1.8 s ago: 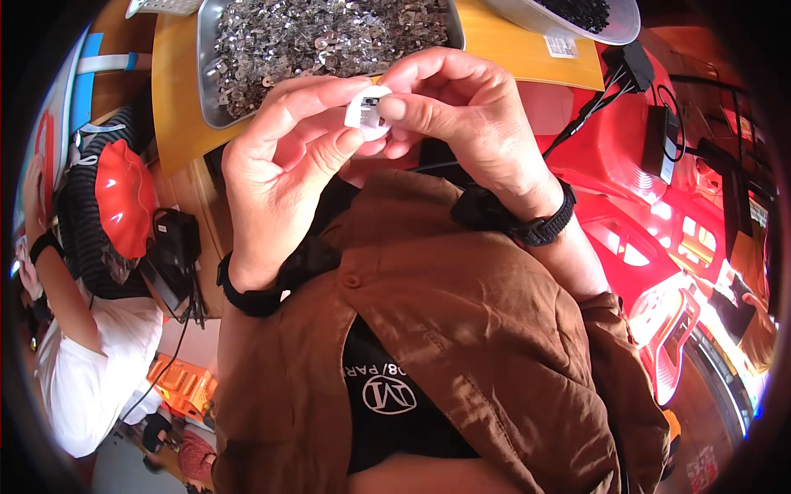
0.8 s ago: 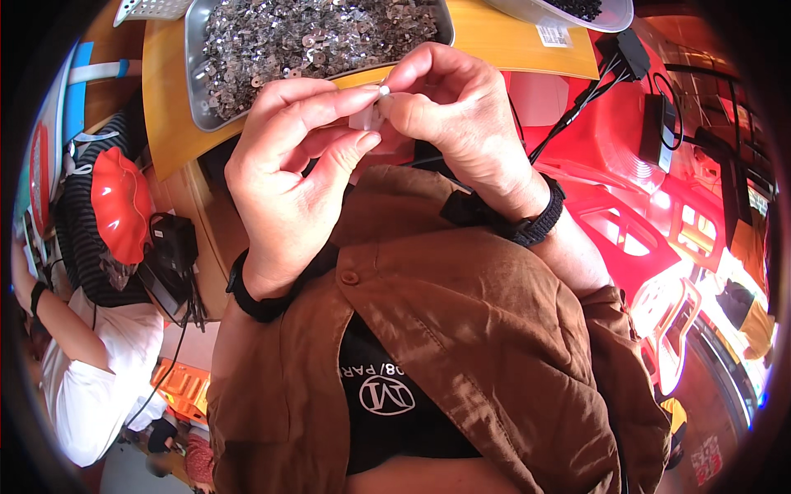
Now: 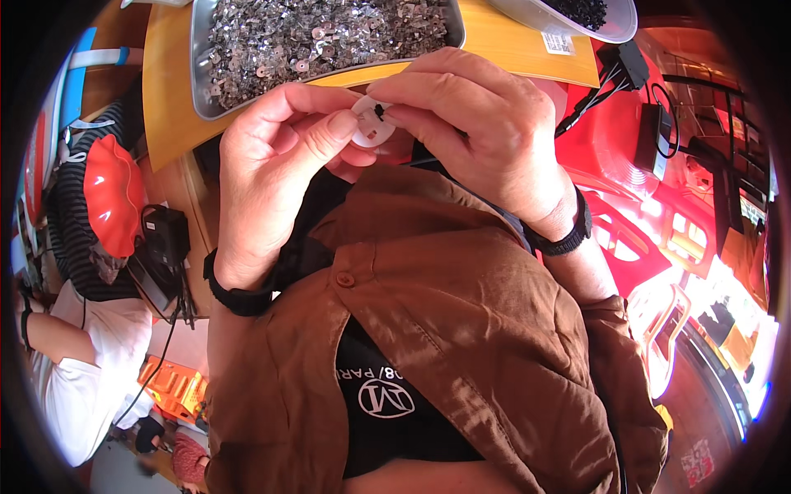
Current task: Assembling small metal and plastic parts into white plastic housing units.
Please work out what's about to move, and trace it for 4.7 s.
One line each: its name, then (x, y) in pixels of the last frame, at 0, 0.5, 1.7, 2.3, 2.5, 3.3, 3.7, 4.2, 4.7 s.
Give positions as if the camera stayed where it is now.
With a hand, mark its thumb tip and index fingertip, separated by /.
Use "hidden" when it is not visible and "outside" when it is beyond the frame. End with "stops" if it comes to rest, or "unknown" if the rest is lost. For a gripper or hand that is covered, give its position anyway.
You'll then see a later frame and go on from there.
white round plastic housing with black insert: (371, 122) (361, 93) (340, 85) (335, 95) (350, 88) hidden hidden hidden hidden
left hand: (348, 114)/(355, 101) (342, 97)/(350, 68) (328, 107)/(330, 65) (330, 116)/(328, 76) (344, 114)/(342, 76) (260, 102)/(265, 84) (258, 144)/(262, 122) (256, 153)/(260, 124) (238, 87)/(265, 44)
right hand: (401, 116)/(384, 93) (396, 87)/(384, 60) (356, 71)/(360, 67) (352, 79)/(355, 75) (363, 75)/(370, 70) unknown

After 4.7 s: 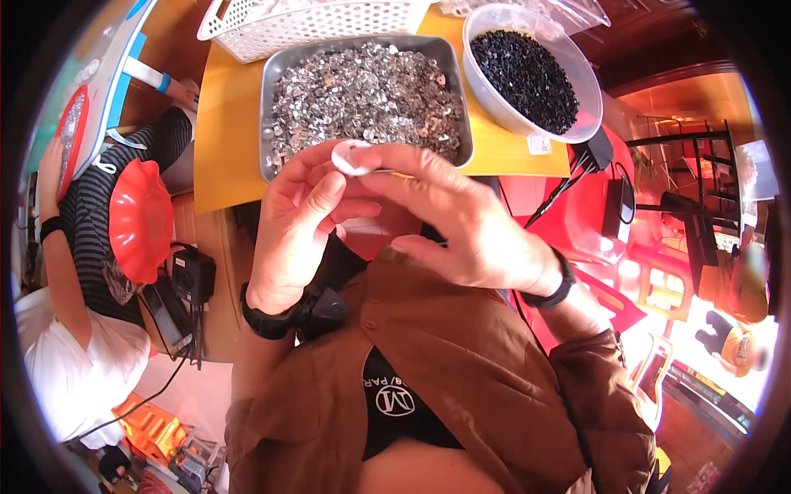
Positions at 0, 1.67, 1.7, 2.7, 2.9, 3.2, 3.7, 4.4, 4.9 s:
white round plastic housing: (352, 157) (347, 186) (348, 185) (400, 206) (401, 217) (400, 223) (386, 213) (393, 204) (392, 189)
small metal contact clip: hidden (408, 112) (407, 111) (409, 201) (414, 201) (408, 207) (395, 182) (403, 182) (415, 190)
left hand: (333, 175)/(346, 144) (326, 188)/(339, 176) (325, 186)/(339, 173) (376, 184)/(406, 179) (383, 193)/(410, 189) (392, 201)/(411, 201) (381, 187)/(393, 189) (387, 184)/(392, 176) (379, 204)/(393, 162)
right hand: (407, 233)/(367, 176) (414, 112)/(408, 103) (415, 110)/(409, 101) (425, 191)/(422, 191) (426, 188)/(426, 186) (419, 194)/(417, 192) (407, 199)/(407, 184) (417, 190)/(419, 181) (431, 198)/(436, 191)

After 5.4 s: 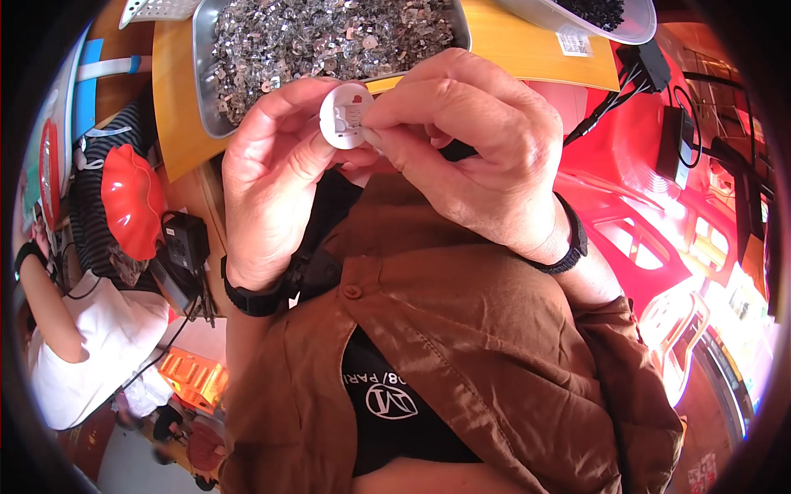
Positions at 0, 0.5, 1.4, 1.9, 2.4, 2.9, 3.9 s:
white round plastic housing: (347, 116) (342, 113) (369, 146) (369, 132) (371, 129) (379, 125) (386, 117)
small metal contact clip: (355, 125) (345, 123) (367, 146) (367, 138) hidden hidden (378, 122)
left hand: (326, 128)/(327, 80) (324, 129)/(317, 82) (322, 141)/(382, 114) (337, 134)/(382, 101) (347, 135)/(377, 97) (359, 125)/(380, 90) (352, 123)/(382, 84)
right hand: (385, 125)/(382, 112) (381, 125)/(371, 116) (398, 162)/(392, 126) (399, 141)/(395, 121) (398, 143)/(388, 123) (406, 125)/(401, 109) (413, 103)/(411, 71)

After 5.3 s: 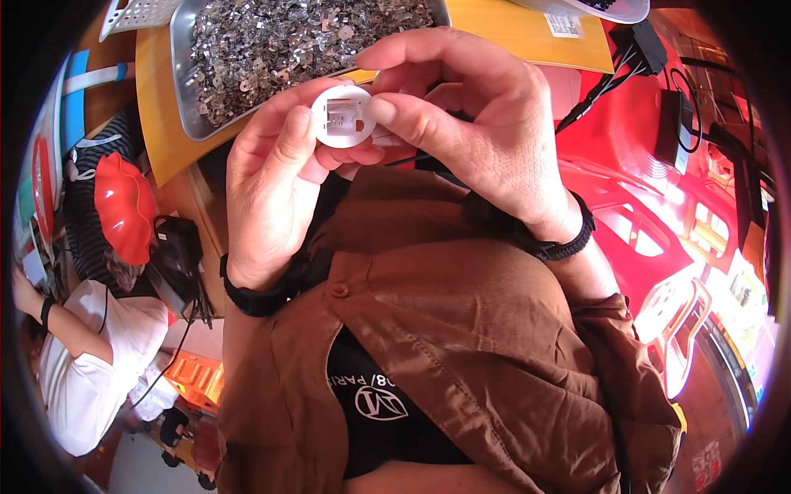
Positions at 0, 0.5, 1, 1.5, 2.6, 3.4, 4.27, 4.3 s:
white round plastic housing: (342, 116) (332, 115) (327, 120) (299, 102) (292, 88) (355, 135) (347, 141) (347, 141)
small metal contact clip: (339, 119) (331, 116) (314, 109) (298, 103) (292, 92) hidden hidden hidden
small black plastic switch piece: hidden hidden hidden hidden outside (377, 117) (364, 111) (362, 110)
left hand: (283, 110)/(336, 80) (275, 110)/(331, 82) (282, 118)/(318, 92) (255, 100)/(293, 77) (247, 90)/(289, 52) (346, 110)/(365, 92) (355, 116)/(370, 101) (351, 114)/(367, 100)
right hand: (381, 109)/(372, 60) (371, 118)/(364, 74) (370, 149)/(358, 103) outside outside (388, 117)/(403, 89) (390, 114)/(389, 108) (390, 110)/(388, 106)

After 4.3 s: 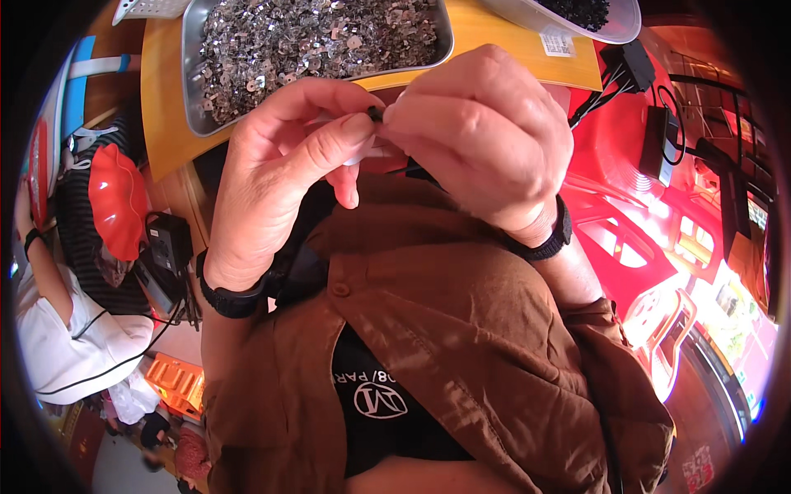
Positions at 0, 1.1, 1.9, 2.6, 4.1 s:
white round plastic housing: (357, 143) (358, 129) (361, 132) (371, 137) (364, 111)
small black plastic switch piece: (374, 115) (386, 98) (366, 118) (370, 122) (360, 104)
left hand: (365, 118)/(377, 106) (332, 116)/(366, 92) (320, 111)/(356, 101) (340, 130)/(355, 107) (344, 139)/(342, 97)
right hand: (399, 117)/(401, 113) (402, 117)/(406, 97) (391, 122)/(394, 104) (388, 122)/(395, 119) (368, 110)/(365, 86)

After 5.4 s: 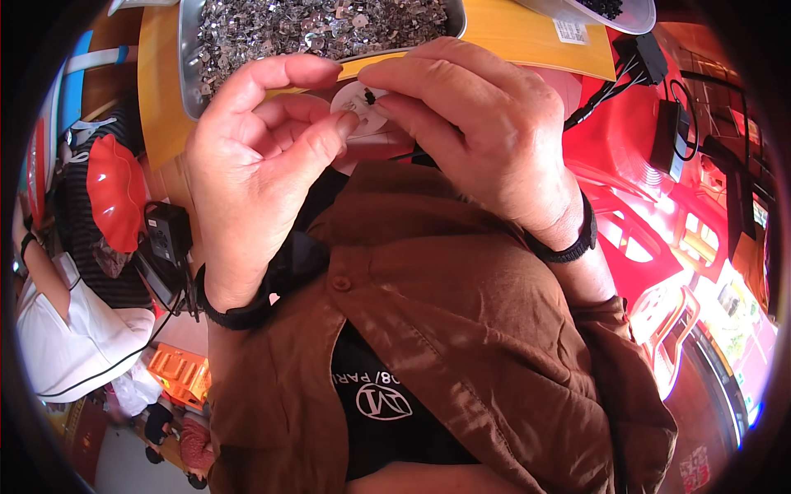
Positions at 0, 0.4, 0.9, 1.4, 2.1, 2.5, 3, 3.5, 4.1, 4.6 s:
white round plastic housing: (358, 110) (366, 119) (357, 90) (362, 84) (361, 84) (406, 84) hidden hidden hidden hidden
small black plastic switch piece: (370, 96) (373, 104) (358, 77) (358, 77) hidden hidden hidden hidden hidden hidden
left hand: (342, 116)/(331, 60) (350, 114)/(342, 63) (345, 97)/(332, 50) (338, 95)/(338, 61) (345, 97)/(334, 86) (307, 104)/(307, 80) (287, 109)/(291, 92) (268, 148)/(270, 124) (260, 137)/(266, 120) (213, 114)/(220, 82)
right hand: (393, 104)/(372, 79) (397, 107)/(379, 87) (393, 92)/(379, 55) (381, 86)/(377, 58) (378, 91)/(392, 80) (425, 67)/(425, 54) unknown

